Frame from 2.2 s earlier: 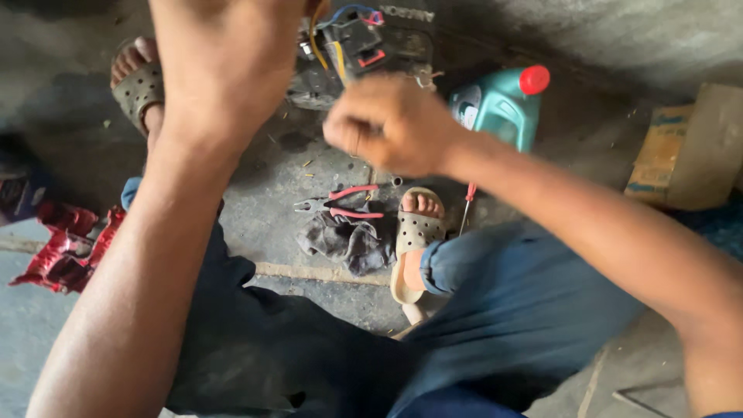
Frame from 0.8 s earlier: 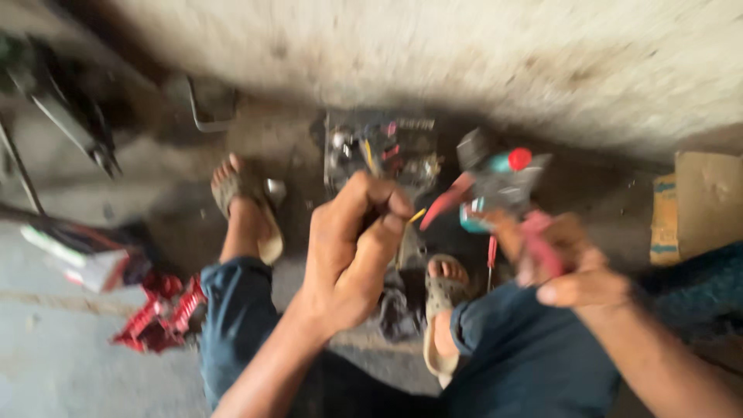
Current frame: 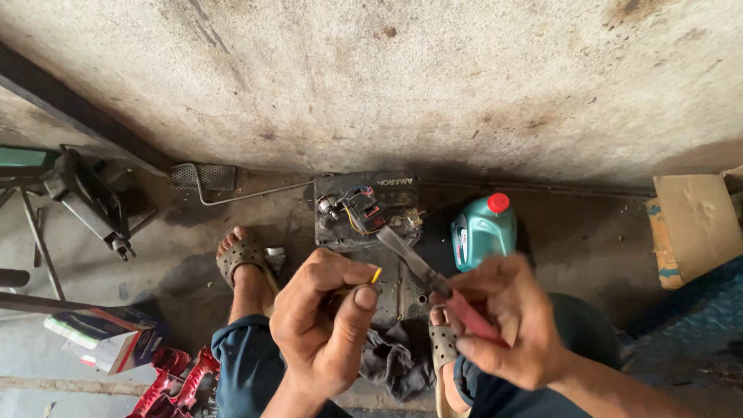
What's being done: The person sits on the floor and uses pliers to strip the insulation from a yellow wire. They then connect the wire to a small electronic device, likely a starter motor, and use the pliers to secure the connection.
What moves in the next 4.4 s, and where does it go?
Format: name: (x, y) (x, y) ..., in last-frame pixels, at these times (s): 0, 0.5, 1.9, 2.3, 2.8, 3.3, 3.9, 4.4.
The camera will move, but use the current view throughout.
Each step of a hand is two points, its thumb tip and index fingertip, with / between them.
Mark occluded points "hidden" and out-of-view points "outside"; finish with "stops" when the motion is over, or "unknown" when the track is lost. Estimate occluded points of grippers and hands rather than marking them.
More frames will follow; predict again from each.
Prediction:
red-handled pliers: (439, 286) (523, 257) (440, 289) (443, 287) (446, 291) (448, 292) (465, 307) (458, 298)
yellow wire: (376, 275) (409, 270) hidden (421, 256) (413, 273) (416, 275) (432, 296) (423, 284)
left hand: (371, 287)/(367, 276) (400, 281)/(392, 275) (401, 267)/(399, 268) (400, 270)/(402, 266) (406, 284)/(405, 290) (405, 284)/(410, 292) (421, 306)/(422, 315) (411, 291)/(414, 302)
right hand: (469, 341)/(466, 285) (481, 271)/(465, 269) (458, 332)/(424, 296) (453, 306)/(454, 303) (450, 319)/(430, 305) (449, 321)/(435, 319) (462, 325)/(442, 299) (461, 333)/(445, 327)

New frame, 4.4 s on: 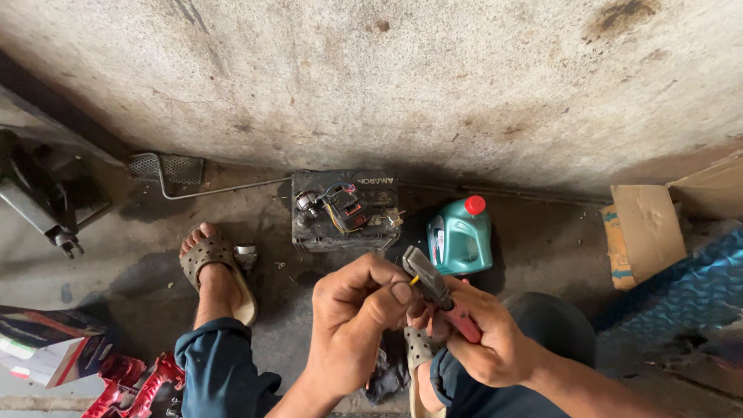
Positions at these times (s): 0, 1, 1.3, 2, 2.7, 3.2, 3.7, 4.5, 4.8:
red-handled pliers: (443, 297) (438, 296) (438, 296) (429, 293) (553, 231) (391, 298) (352, 347) stops
yellow wire: (414, 281) (393, 282) (400, 310) (398, 309) (397, 308) (388, 298) (413, 292) (387, 207) (390, 224)
left hand: (403, 289)/(405, 299) (390, 308)/(380, 295) (391, 317)/(374, 306) (398, 289)/(386, 301) (402, 332)/(377, 337) (377, 307)/(386, 330) (417, 307)/(431, 302) (384, 192)/(376, 206) (338, 195)/(344, 180)
right hand: (445, 332)/(431, 326) (454, 330)/(417, 318) (451, 326)/(423, 315) (436, 320)/(437, 316) (507, 283)/(502, 246) (405, 339)/(405, 318) (383, 295)/(376, 291) (394, 180)/(389, 185) (376, 192)/(378, 195)

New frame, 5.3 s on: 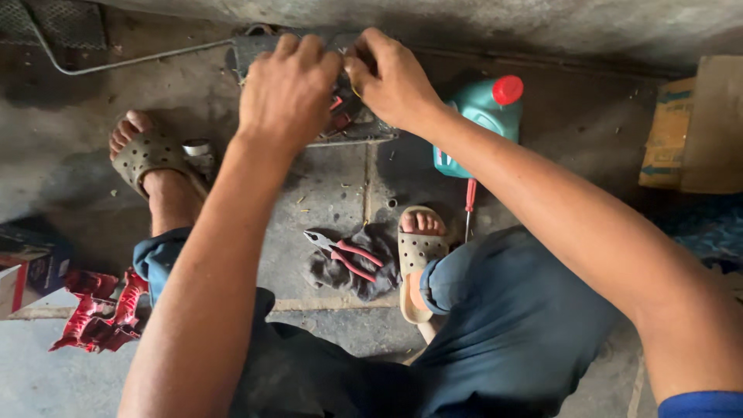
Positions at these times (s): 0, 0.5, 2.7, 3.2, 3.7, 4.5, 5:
left hand: (326, 92)/(327, 69) (317, 88)/(322, 65) (311, 78)/(308, 78) (300, 92)/(315, 69) (312, 92)/(314, 79) (312, 89)/(322, 81) (310, 80)/(306, 60)

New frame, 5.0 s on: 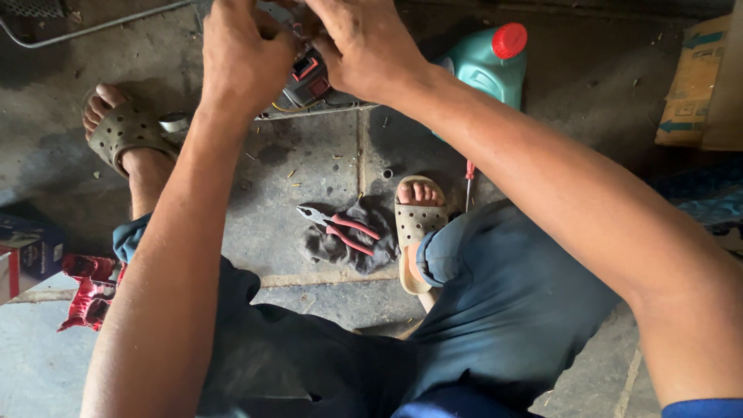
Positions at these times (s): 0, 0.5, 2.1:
left hand: (283, 35)/(276, 11) (288, 36)/(287, 16) (272, 123)/(266, 102)

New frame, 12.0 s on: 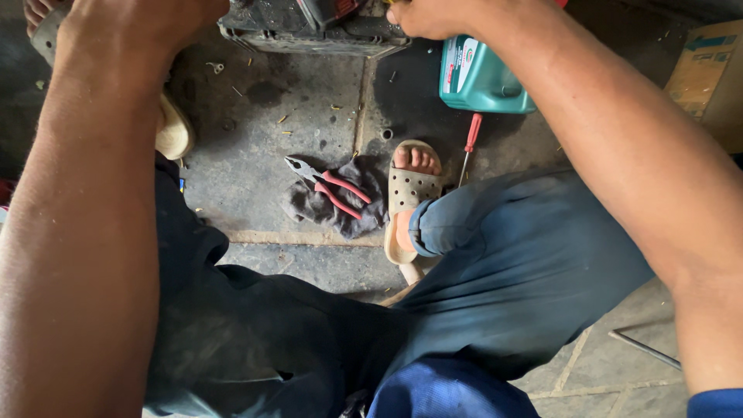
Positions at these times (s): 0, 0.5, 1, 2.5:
yellow wire: hidden hidden (279, 11) outside

